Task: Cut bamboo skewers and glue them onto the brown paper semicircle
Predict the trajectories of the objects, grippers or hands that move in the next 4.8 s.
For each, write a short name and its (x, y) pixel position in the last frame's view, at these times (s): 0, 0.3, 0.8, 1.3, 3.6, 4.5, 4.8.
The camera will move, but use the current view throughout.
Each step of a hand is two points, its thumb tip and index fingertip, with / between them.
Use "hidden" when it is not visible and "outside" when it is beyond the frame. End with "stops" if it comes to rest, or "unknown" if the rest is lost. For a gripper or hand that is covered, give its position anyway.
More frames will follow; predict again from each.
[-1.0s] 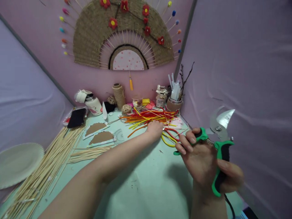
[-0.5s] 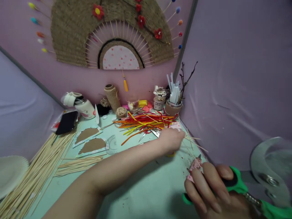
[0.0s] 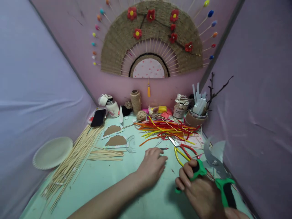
green-handled pruning shears: (214, 173) (186, 168) (151, 174) (149, 169) hidden hidden (209, 105)
left hand: (165, 165)/(169, 160) (153, 178)/(154, 168) (146, 168)/(147, 159) (147, 165)/(145, 167) (160, 186)/(162, 183) (165, 199)/(164, 192) (166, 202)/(166, 197)
right hand: (206, 168)/(190, 167) (179, 179)/(176, 159) (147, 181)/(147, 176) (147, 176)/(146, 166) unknown

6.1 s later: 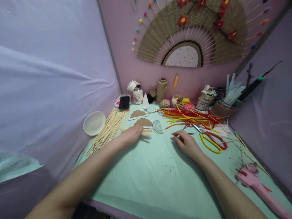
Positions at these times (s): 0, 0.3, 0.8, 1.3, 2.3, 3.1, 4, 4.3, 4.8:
bunch of cut bamboo skewers: (139, 132) (121, 123) (123, 122) (117, 124) (166, 131) (163, 132) (170, 130) (152, 125) (148, 130)
brown paper semicircle with white edging: (144, 123) (144, 123) (141, 124) (144, 127) (173, 166) stops
left hand: (140, 130)/(141, 133) (126, 119)/(126, 122) (133, 122)/(132, 124) (129, 124)/(129, 126) (169, 141)/(170, 144) (167, 141)/(169, 143) (172, 141)/(168, 140) (160, 128)/(156, 130) (151, 134)/(148, 128)
right hand: (175, 136)/(173, 136) (161, 132)/(160, 129) (142, 123)/(142, 118) (149, 136)/(147, 121) (159, 132)/(156, 130) (159, 130)/(154, 127) (167, 120)/(165, 124) (168, 126)/(168, 126) (171, 143)/(170, 142)

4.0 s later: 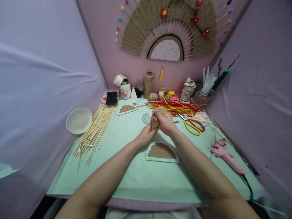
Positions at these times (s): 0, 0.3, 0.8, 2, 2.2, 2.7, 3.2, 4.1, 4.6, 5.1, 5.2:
bunch of cut bamboo skewers: (158, 119) (141, 117) (137, 122) stops
pink hot glue gun: (225, 155) (225, 155) (225, 155) (232, 161) (241, 166) (260, 152) (217, 144) (186, 144) (189, 145) (194, 149) (196, 153)
left hand: (160, 129)/(157, 129) (149, 119)/(146, 121) (140, 126)/(138, 121) (139, 124)/(136, 125) (139, 125)/(136, 124) (171, 129)/(171, 123) (158, 131)/(158, 128) (159, 131)/(160, 131) (167, 135)/(168, 137) (188, 120)/(188, 122) (203, 120)/(203, 122)
right hand: (154, 110)/(153, 114) (156, 116)/(156, 116) (160, 131)/(159, 131) (229, 163)/(233, 163) (241, 169)/(242, 169) (256, 159)/(251, 160) (208, 152)/(203, 147) (184, 150)/(179, 151) (184, 153)/(179, 153) (190, 158)/(185, 159) (191, 162)/(185, 162)

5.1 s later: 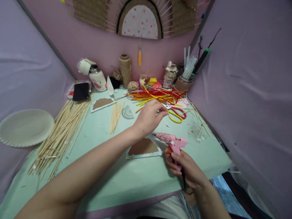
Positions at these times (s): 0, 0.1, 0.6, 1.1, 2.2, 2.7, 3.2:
pink hot glue gun: (174, 143) (175, 146) (175, 148) (178, 148) (196, 142) (193, 140) (173, 145)
left hand: (168, 112)/(168, 114) (182, 109)/(183, 112) (201, 113)/(207, 116) (180, 106)/(180, 110) outside outside unknown
right hand: (170, 153)/(166, 153) (171, 157)/(167, 156) (171, 160)/(166, 158) (173, 160)/(168, 157) (189, 155)/(183, 151) (186, 155)/(182, 152) (166, 158)/(164, 155)

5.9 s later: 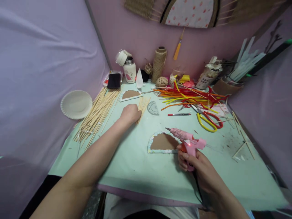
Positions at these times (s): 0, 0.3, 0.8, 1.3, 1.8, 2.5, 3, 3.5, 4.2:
single cut bamboo skewer: hidden hidden (150, 113) (155, 123) (153, 127) stops
left hand: (138, 111)/(137, 112) (138, 111)/(137, 114) (151, 117)/(150, 116) (158, 121)/(156, 123) (156, 128)/(154, 129) stops
right hand: (181, 151)/(178, 148) (181, 152)/(177, 149) (189, 148)/(181, 151) (193, 147)/(180, 154) (186, 144)/(178, 152) (184, 144)/(177, 153) (185, 146)/(179, 156) (185, 146)/(178, 154) (184, 147)/(179, 157)

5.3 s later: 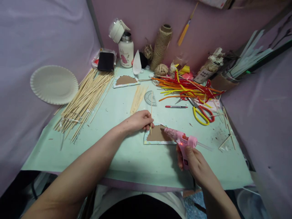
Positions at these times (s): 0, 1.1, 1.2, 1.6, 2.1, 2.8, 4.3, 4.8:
pink hot glue gun: (184, 141) (190, 139) (191, 140) (191, 138) (191, 139) (191, 140) (184, 136) (184, 137)
single cut bamboo skewer: (151, 119) (160, 108) (160, 109) (159, 110) (159, 110) (159, 112) (159, 115) (159, 116)
left hand: (153, 120)/(151, 121) (162, 112)/(161, 112) (161, 111)/(160, 112) (160, 113)/(160, 114) (159, 114)/(158, 117) (158, 116)/(159, 120) (159, 117)/(161, 120) (160, 118)/(159, 120)
right hand: (184, 143)/(174, 151) (194, 144)/(175, 145) (196, 144)/(176, 144) (196, 143)/(176, 143) (194, 143)/(176, 142) (194, 144)/(175, 144) (188, 140)/(172, 139) (187, 141)/(171, 138)

